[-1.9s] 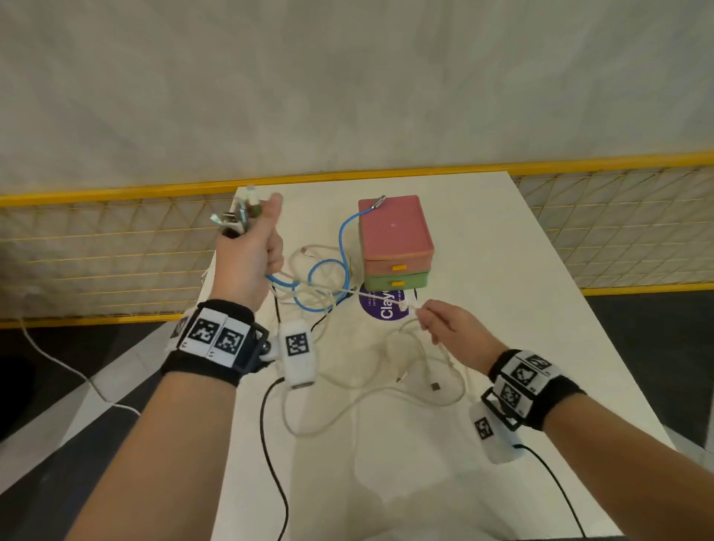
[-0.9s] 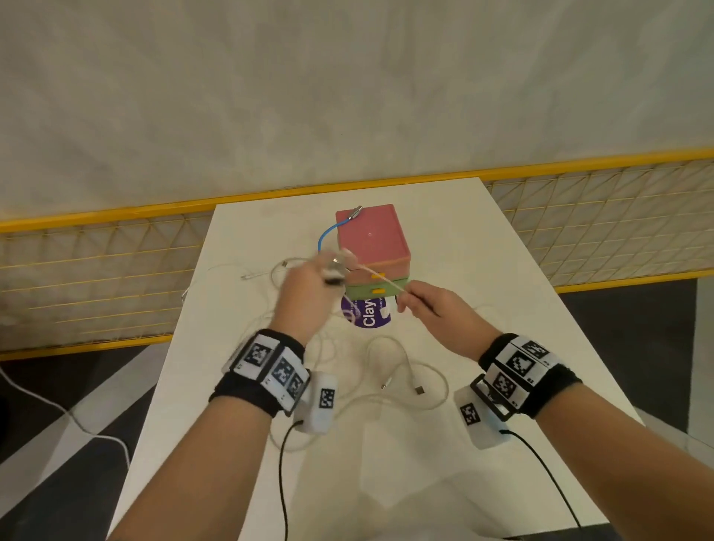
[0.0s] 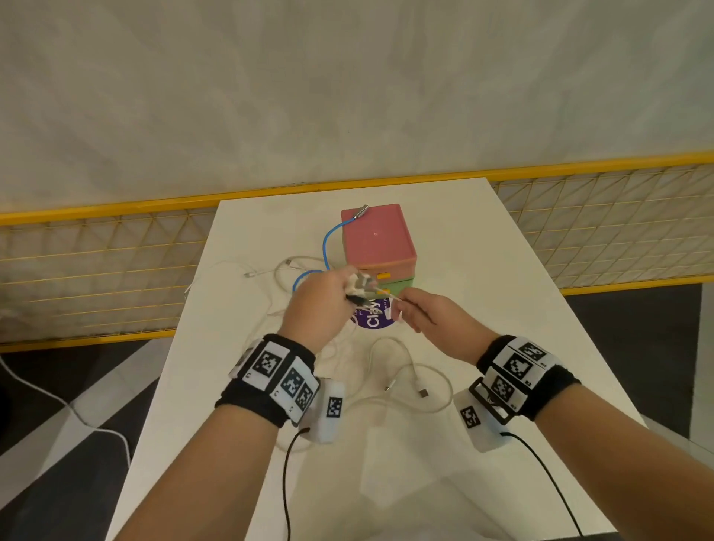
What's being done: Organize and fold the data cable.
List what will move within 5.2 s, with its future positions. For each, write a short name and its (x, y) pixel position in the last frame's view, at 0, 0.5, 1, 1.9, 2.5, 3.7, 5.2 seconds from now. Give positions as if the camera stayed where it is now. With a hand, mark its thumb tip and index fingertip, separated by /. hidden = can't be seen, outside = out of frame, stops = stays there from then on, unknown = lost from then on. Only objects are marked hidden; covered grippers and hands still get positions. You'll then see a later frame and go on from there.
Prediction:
bundle of white, blue and black data cables: (346, 290) (307, 290) (319, 302) (335, 296) (342, 288) (338, 291) (342, 267)
left hand: (351, 297)/(365, 285) (307, 275)/(285, 237) (342, 284)/(330, 310) (349, 275)/(350, 279) (386, 269)/(377, 279) (400, 252)/(387, 265) (321, 210)/(323, 197)
right hand: (402, 304)/(400, 320) (368, 264)/(356, 212) (402, 372)/(394, 367) (398, 346)/(380, 327) (344, 332)/(334, 293) (360, 288)/(354, 297) (324, 293)/(333, 224)

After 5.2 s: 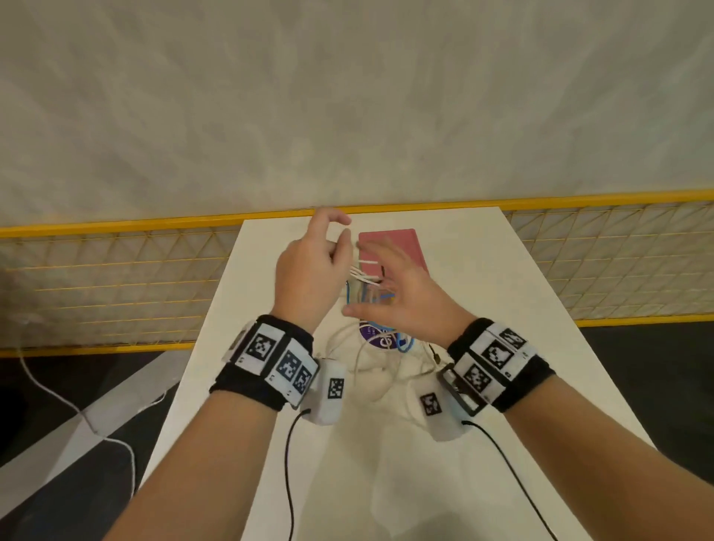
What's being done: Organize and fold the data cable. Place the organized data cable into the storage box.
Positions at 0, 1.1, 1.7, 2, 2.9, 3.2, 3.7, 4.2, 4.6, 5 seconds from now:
bundle of white, blue and black data cables: (363, 284) (383, 324) (388, 329) (384, 295) (370, 275) (395, 279) (378, 206) (368, 201) (374, 194) (406, 280)
left hand: (346, 231)/(348, 220) (383, 271)/(366, 309) (386, 272)/(389, 271) (372, 261)/(346, 307) (349, 242)/(348, 244) (407, 259)/(367, 287) (342, 144)/(322, 200) (319, 137)/(299, 196) (324, 143)/(306, 199) (396, 209)/(386, 258)
right hand: (345, 308)/(355, 245) (366, 310)/(364, 323) (381, 301)/(390, 318) (394, 307)/(386, 303) (376, 279)/(379, 288) (389, 277)/(402, 265) (433, 290)/(436, 292) (471, 321)/(481, 324) (504, 283)/(490, 254) (402, 245)/(391, 206)

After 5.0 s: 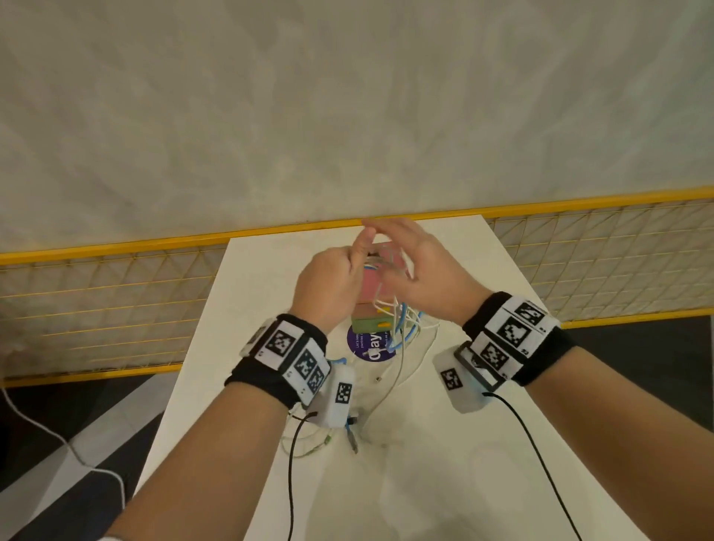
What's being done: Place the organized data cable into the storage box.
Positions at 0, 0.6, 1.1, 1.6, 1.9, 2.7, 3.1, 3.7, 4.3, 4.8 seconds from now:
bundle of white, blue and black data cables: (385, 296) (388, 263) (389, 291) (393, 304) (388, 320) (386, 312) (405, 336) (416, 341) (393, 339) (405, 360)
left hand: (370, 226)/(365, 274) (367, 287)/(370, 302) (393, 294)/(397, 290) (360, 310)/(356, 314) (385, 309)/(380, 307) (378, 318)/(371, 311) (391, 289)/(392, 280) (398, 276)/(392, 275) (342, 268)/(350, 282) (412, 351)/(404, 310)
right hand: (380, 261)/(367, 224) (419, 251)/(414, 249) (394, 287)/(388, 270) (421, 310)/(410, 256) (389, 307)/(379, 297) (392, 311)/(394, 310) (384, 305)/(394, 316) (369, 302)/(367, 297) (368, 311)/(381, 330) (377, 329)/(376, 339)

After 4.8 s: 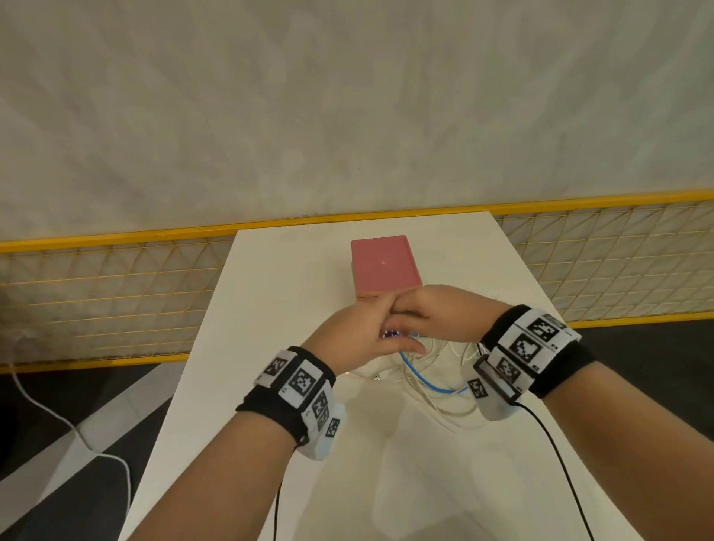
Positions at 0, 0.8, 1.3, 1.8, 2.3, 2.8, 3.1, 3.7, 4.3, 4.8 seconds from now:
bundle of white, blue and black data cables: (413, 351) (368, 282) (335, 298) (384, 308) (367, 303) (378, 305) (358, 293) (330, 285) (337, 311) (366, 316)
left hand: (421, 343)/(413, 302) (395, 266)/(392, 298) (305, 231)/(322, 249) (408, 316)/(381, 326) (380, 287)/(367, 315) (410, 286)/(403, 312) (375, 279)/(382, 298) (350, 253)/(339, 277) (363, 294)/(352, 305) (382, 321)/(368, 317)
right hand: (386, 320)/(384, 331) (375, 307)/(366, 312) (390, 333)/(410, 349) (389, 307)/(383, 309) (414, 317)/(424, 337) (384, 318)/(377, 330) (376, 333)/(380, 291) (375, 340)/(380, 320) (397, 320)/(390, 317) (377, 314)/(371, 283)

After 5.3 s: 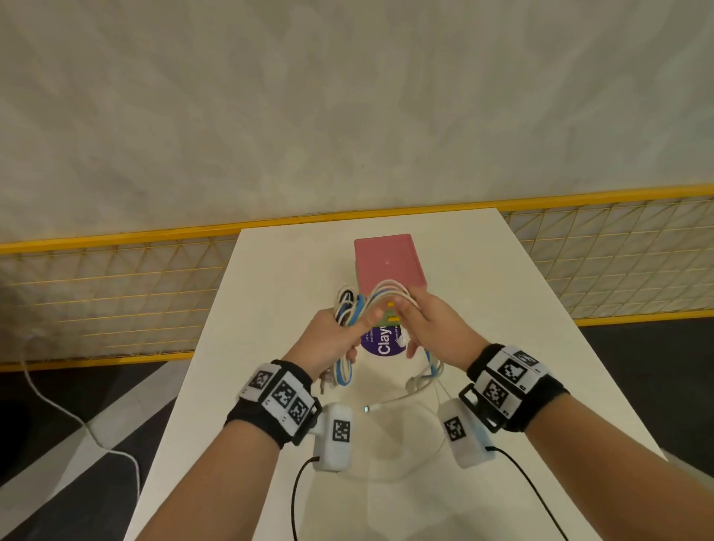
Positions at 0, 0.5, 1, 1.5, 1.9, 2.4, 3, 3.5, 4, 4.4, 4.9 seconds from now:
bundle of white, blue and black data cables: (355, 318) (348, 318) (309, 286) (318, 305) (352, 335) (336, 330) (348, 316) (335, 302) (323, 302) (342, 312) (343, 312)
left hand: (383, 305)/(364, 326) (371, 295)/(373, 312) (317, 257)/(316, 267) (348, 289)/(342, 291) (381, 333)/(367, 342) (358, 319)/(358, 331) (379, 294)/(373, 300) (358, 287)/(352, 288) (345, 290)/(342, 289) (367, 304)/(360, 296) (371, 310)/(368, 304)
right hand: (394, 298)/(391, 310) (366, 331)/(358, 326) (382, 363)/(380, 328) (373, 346)/(371, 343) (380, 314)/(367, 286) (393, 320)/(385, 319) (366, 328)/(361, 320) (382, 331)/(376, 290) (391, 331)/(381, 329) (374, 318)/(369, 293) (368, 320)/(382, 296)

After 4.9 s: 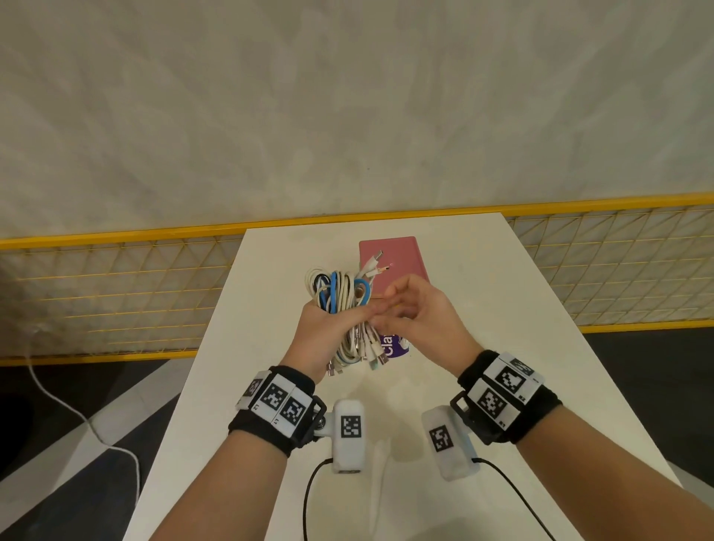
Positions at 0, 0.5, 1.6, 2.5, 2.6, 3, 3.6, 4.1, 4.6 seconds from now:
bundle of white, blue and black data cables: (348, 312) (356, 314) (378, 305) (372, 317) (370, 316) (396, 333) (405, 326) stops
green drawer with yellow handle: (392, 318) (392, 318) (392, 318) (392, 312) (391, 315) (401, 329) (401, 332) stops
left hand: (376, 311)/(373, 305) (379, 318)/(373, 308) (380, 328)/(375, 281) (369, 342)/(374, 281) (367, 341)/(374, 281) (389, 350)/(386, 338) (402, 341)/(387, 326) (402, 350)/(378, 323) (404, 345)/(379, 313)
right hand: (373, 321)/(387, 297) (390, 301)/(376, 293) (426, 318)/(437, 304) (418, 329)/(438, 320) (422, 335)/(431, 318) (425, 357)/(432, 326) (421, 358)/(408, 321) stops

